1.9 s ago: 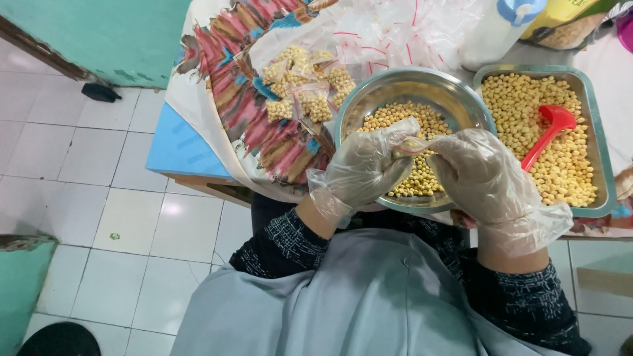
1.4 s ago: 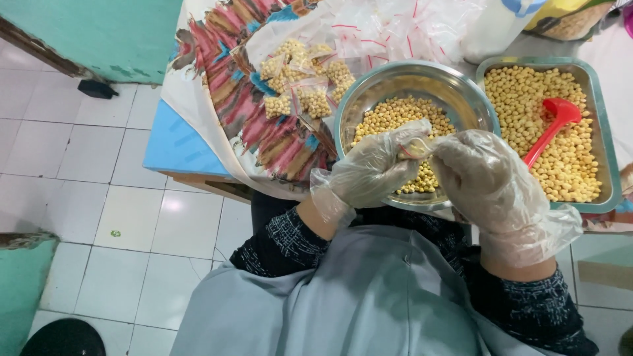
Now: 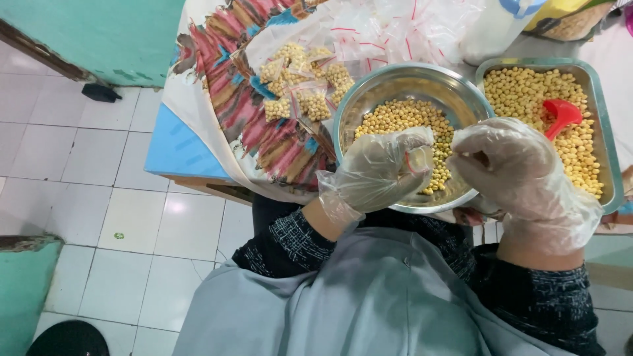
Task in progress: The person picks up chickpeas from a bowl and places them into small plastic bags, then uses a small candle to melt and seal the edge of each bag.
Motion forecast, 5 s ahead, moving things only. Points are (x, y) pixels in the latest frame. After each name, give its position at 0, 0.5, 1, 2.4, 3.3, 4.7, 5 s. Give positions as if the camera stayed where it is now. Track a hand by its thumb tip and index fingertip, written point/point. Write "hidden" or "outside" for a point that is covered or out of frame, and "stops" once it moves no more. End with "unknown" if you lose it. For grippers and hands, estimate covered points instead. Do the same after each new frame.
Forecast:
small clear zip bag of chickpeas: (417, 161) (419, 158) (423, 157) (425, 163) (433, 160) (432, 172) (428, 177)
left hand: (410, 165)/(426, 141) (433, 170)/(420, 169) (430, 170)/(439, 153) (433, 160)/(445, 156) (444, 161)/(452, 155) (439, 156)/(440, 160) (441, 159)/(441, 168)
right hand: (452, 153)/(457, 162) (441, 153)/(442, 155) (447, 153)/(444, 158) (425, 158)/(434, 144) (435, 159)/(441, 148) (437, 152)/(440, 148) (432, 161)/(436, 155)

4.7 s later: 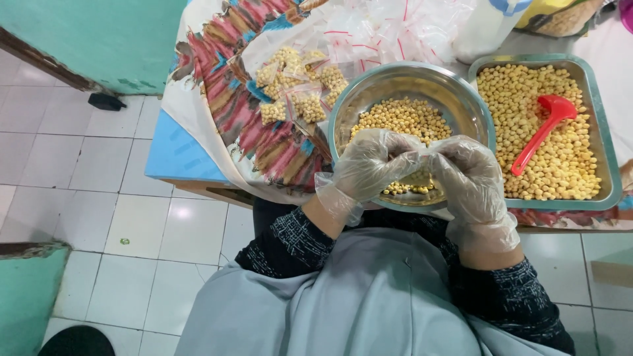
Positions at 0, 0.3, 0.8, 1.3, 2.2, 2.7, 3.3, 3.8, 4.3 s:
small clear zip bag of chickpeas: (419, 170) (415, 175) (423, 161) (424, 161) (420, 169) (424, 167) (422, 163) (428, 179) (423, 184)
left hand: (425, 154)/(426, 158) (426, 156)/(427, 166) (419, 147)/(420, 157) (418, 147)/(417, 157) (419, 154)/(423, 166) (415, 150)/(415, 161) (414, 147)/(409, 168) (433, 161)/(433, 169) (424, 167)/(413, 173)
right hand: (424, 150)/(427, 146) (420, 160)/(423, 153) (439, 142)/(437, 143) (440, 141)/(438, 143) (416, 163)/(422, 155) (439, 152)/(435, 160) (437, 156)/(432, 158) (427, 166)/(435, 165) (422, 175)/(428, 174)

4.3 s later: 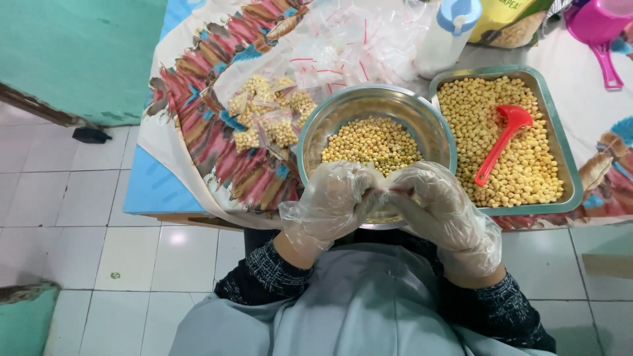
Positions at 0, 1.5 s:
small clear zip bag of chickpeas: (386, 203) (350, 183)
left hand: (384, 187)/(375, 193) (334, 179)/(324, 177)
right hand: (385, 194)/(390, 193) (363, 172)/(366, 172)

